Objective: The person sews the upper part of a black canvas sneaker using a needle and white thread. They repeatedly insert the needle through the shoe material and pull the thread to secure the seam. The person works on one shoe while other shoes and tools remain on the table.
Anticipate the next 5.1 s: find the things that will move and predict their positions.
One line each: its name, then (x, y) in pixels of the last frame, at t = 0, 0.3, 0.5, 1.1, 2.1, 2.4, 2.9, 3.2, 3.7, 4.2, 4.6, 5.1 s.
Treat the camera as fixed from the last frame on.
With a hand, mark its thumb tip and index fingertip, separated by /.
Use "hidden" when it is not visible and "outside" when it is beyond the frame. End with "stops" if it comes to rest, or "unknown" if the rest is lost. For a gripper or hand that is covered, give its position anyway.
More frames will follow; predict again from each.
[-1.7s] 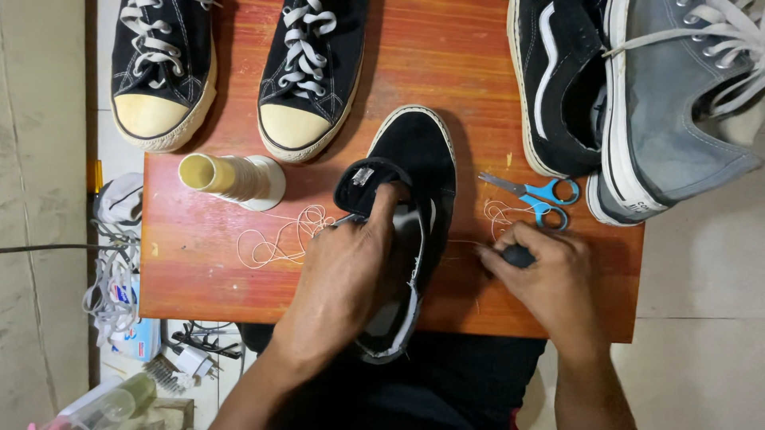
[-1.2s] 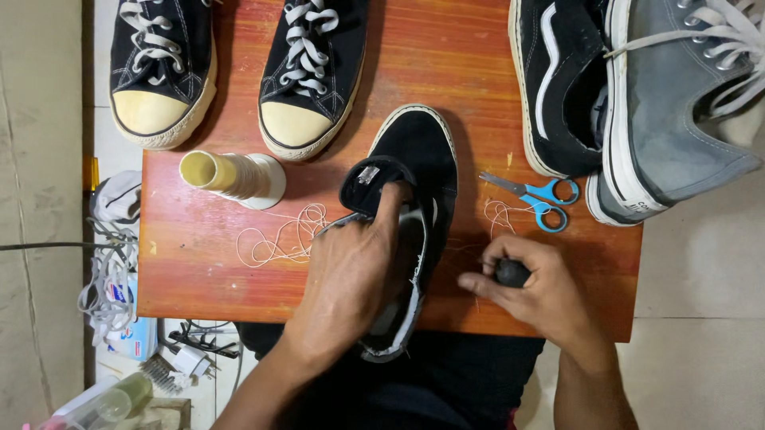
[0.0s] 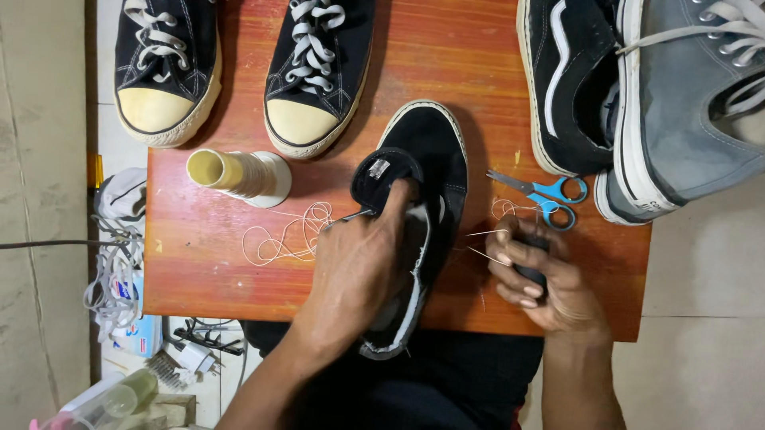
black-handled sewing awl: (531, 265) (529, 257) (506, 266) (583, 283) (681, 327) (641, 267) (596, 342) (625, 280) (614, 242) (597, 331) (583, 323) (566, 264)
white sewing thread: (488, 234) (487, 238) (493, 229) (500, 260) (585, 232) (584, 236) (509, 270) (558, 278) (567, 266) (541, 274) (538, 276) (507, 254)
left hand: (392, 240)/(400, 189) (390, 238)/(401, 193) (392, 243)/(401, 196) (402, 232)/(401, 196) (544, 321)/(565, 273) (529, 386)/(512, 366) (516, 370)/(511, 359) (507, 366)/(481, 350) outside/(530, 423) (506, 362)/(489, 348) (506, 358)/(481, 345) (437, 262)/(422, 265)
right hand: (510, 252)/(504, 243) (500, 256)/(493, 253) (485, 267)/(479, 237) (546, 285)/(541, 290) (707, 342)/(616, 234) (599, 240)/(593, 243) (533, 335)/(525, 287) (583, 247)/(577, 245) (597, 224)/(594, 214) (535, 318)/(539, 325) (530, 318)/(523, 315) (532, 235)/(534, 207)

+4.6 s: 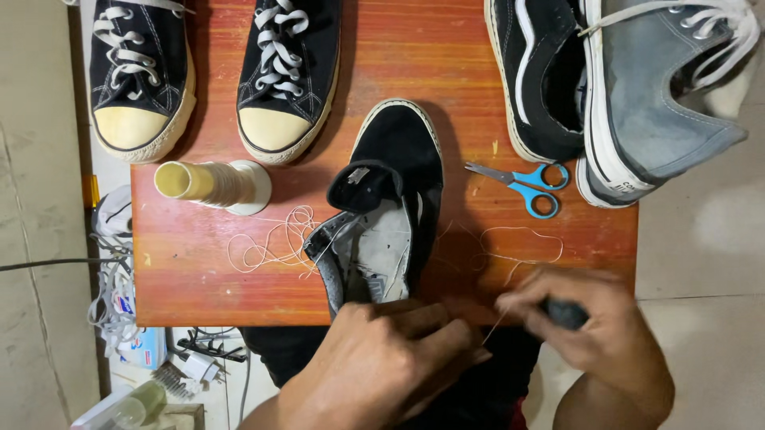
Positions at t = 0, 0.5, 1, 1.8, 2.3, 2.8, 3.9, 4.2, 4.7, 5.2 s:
black sneaker with white stripe: (385, 222) (385, 222) (392, 218) (392, 221) (394, 220) (392, 224) (393, 225) (394, 226) (397, 226) (402, 226)
black-handled sewing awl: (563, 313) (546, 254) (523, 255) (523, 246) (521, 242) (521, 242) (522, 242) (521, 243) (519, 253) (527, 259)
white sewing thread: (514, 269) (486, 248) (472, 253) (465, 248) stops
left hand: (481, 353)/(457, 342) (408, 260)/(393, 265) (395, 254)/(399, 238) (380, 258)/(396, 237) (379, 256)/(392, 242) (372, 258)/(360, 251) (397, 257)/(367, 256) (389, 228)/(351, 269) (378, 237)/(350, 269) (373, 259)/(372, 271)
right hand: (510, 311)/(504, 309) (511, 228)/(510, 199) (484, 257)/(482, 262) (489, 239)/(488, 245) (484, 232)/(490, 248) (484, 233)/(489, 247) (485, 231)/(488, 246) (484, 235)/(485, 247) (478, 240)/(474, 245) (487, 247)/(484, 259)

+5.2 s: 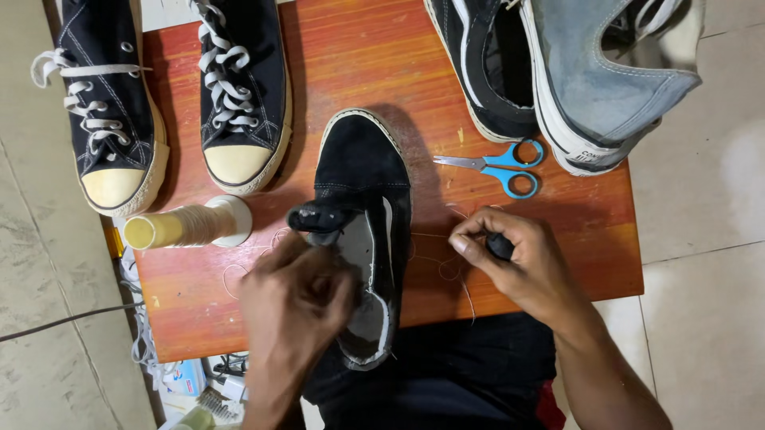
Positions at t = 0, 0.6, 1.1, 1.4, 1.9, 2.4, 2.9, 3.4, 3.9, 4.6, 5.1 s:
black sneaker with white stripe: (365, 234) (364, 230) (364, 230) (366, 233) (356, 234) (352, 234) (363, 233) (362, 231) (358, 234) (325, 239) (355, 236)
black-handled sewing awl: (498, 245) (503, 238) (492, 245) (485, 249) (462, 256) (452, 251) (458, 236) (433, 233) (444, 232) stops
white sewing thread: (446, 245) (456, 238) (456, 239) (452, 235) (467, 201) (467, 201) (467, 201) (467, 201) (467, 201) (432, 193) (451, 192)
left hand: (339, 273)/(339, 284) (337, 256)/(313, 216) (344, 245)/(333, 222) (434, 238)/(370, 267) (358, 239)/(371, 238) (356, 240)/(371, 237) (387, 241)/(370, 259) (387, 253)/(369, 263) (345, 260)/(340, 258) (325, 315)/(325, 320) (360, 253)/(362, 253)
right hand: (455, 240)/(457, 252) (459, 230)/(458, 229) (486, 228)/(464, 214) (462, 248)/(454, 223) (432, 260)/(428, 246) (421, 251)/(421, 244) (430, 238)/(432, 234) (412, 231)/(415, 228) (423, 236)/(424, 236) stops

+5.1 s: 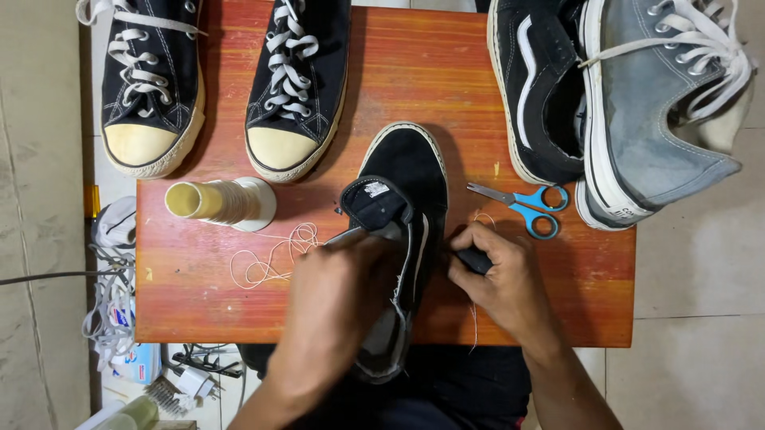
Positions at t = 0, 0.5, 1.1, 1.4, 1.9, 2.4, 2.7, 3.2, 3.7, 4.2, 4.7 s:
black-handled sewing awl: (471, 259) (473, 258) (473, 257) (473, 258) (472, 258) (474, 259) (474, 259) (475, 258) (472, 266) (490, 265) (504, 281)
white sewing thread: (482, 221) (483, 221) (484, 221) (483, 219) (484, 220) (486, 221) (483, 220) (483, 220) (488, 223) (484, 227) (484, 239)
left hand: (393, 264)/(394, 264) (397, 285)/(401, 262) (327, 252)/(317, 222) (374, 281)/(378, 272) (388, 291)/(384, 288) (397, 260)/(395, 267) (393, 270)/(398, 265) (405, 268)/(403, 261) (393, 266)/(398, 259) (398, 267)/(397, 266) (385, 278)/(396, 261)
right hand: (449, 259)/(456, 259) (449, 259)/(455, 260) (450, 260)/(455, 259) (450, 259)/(454, 258) (453, 260)/(454, 257) (452, 260)/(454, 261) (446, 259)/(452, 260) (450, 260)/(456, 261) (461, 257)/(453, 248) (469, 260)/(486, 262) (453, 300)/(487, 290)

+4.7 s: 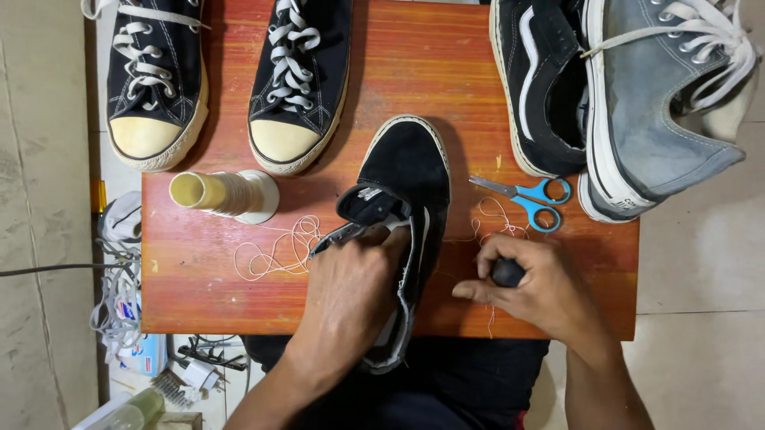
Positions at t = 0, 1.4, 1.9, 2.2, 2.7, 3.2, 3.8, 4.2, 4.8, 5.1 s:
black-handled sewing awl: (506, 271) (498, 267) (511, 285) (532, 276) (536, 281) (526, 286) (510, 269) (500, 265) (555, 287) (582, 308)
white sewing thread: (485, 231) (477, 230) (470, 247) (482, 247) (480, 250) (473, 260) (474, 229) (468, 233) (493, 256) (504, 265)
left hand: (387, 270)/(398, 252) (387, 275)/(393, 263) (378, 266)/(397, 231) (385, 277)/(398, 265) (385, 282)/(394, 257) (384, 266)/(379, 265) (380, 266)/(371, 265) (379, 264)/(367, 265) (349, 225)/(341, 231) (430, 279)/(440, 273)
right hand: (454, 291)/(488, 281) (468, 254)/(463, 236) (471, 255)/(470, 265) (508, 242)/(493, 248) (508, 253)/(506, 261) (495, 278)/(473, 237) (479, 242)/(494, 200) (469, 255)/(461, 226) (535, 262)/(534, 285) (563, 279)/(555, 292)

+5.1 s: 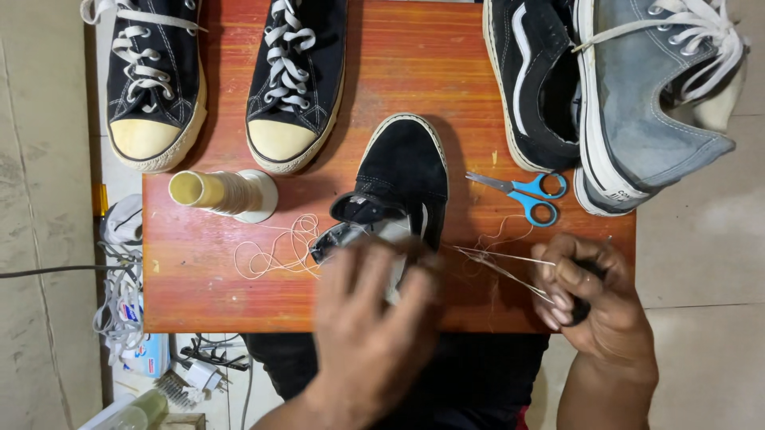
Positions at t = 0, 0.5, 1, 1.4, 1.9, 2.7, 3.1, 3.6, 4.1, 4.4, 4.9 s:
black-handled sewing awl: (578, 299) (605, 298) (567, 326) (586, 268) (593, 270) (536, 338) (579, 263) (496, 263) (516, 252) stops
white sewing thread: (502, 259) (543, 219) (465, 264) (526, 243) (535, 246) (481, 239) (492, 234) (464, 232) (466, 240) stops
left hand: (427, 270)/(437, 264) (506, 342)/(480, 332) (489, 325)/(465, 319) (480, 324)/(461, 322) (483, 320)/(458, 322) (482, 319)/(463, 318) (444, 313)/(392, 325) (397, 266)/(401, 258) (387, 259)/(399, 246) (390, 257)/(390, 261) (376, 266)/(388, 251)
right hand: (559, 270)/(552, 283) (592, 253)/(567, 210) (508, 319)/(490, 278) (550, 229)/(551, 234) (553, 231)/(554, 233) (482, 325)/(473, 294) (561, 235)/(551, 205) (460, 255)/(464, 263) (488, 233)/(484, 244) (487, 235)/(481, 245) (483, 235)/(481, 249)

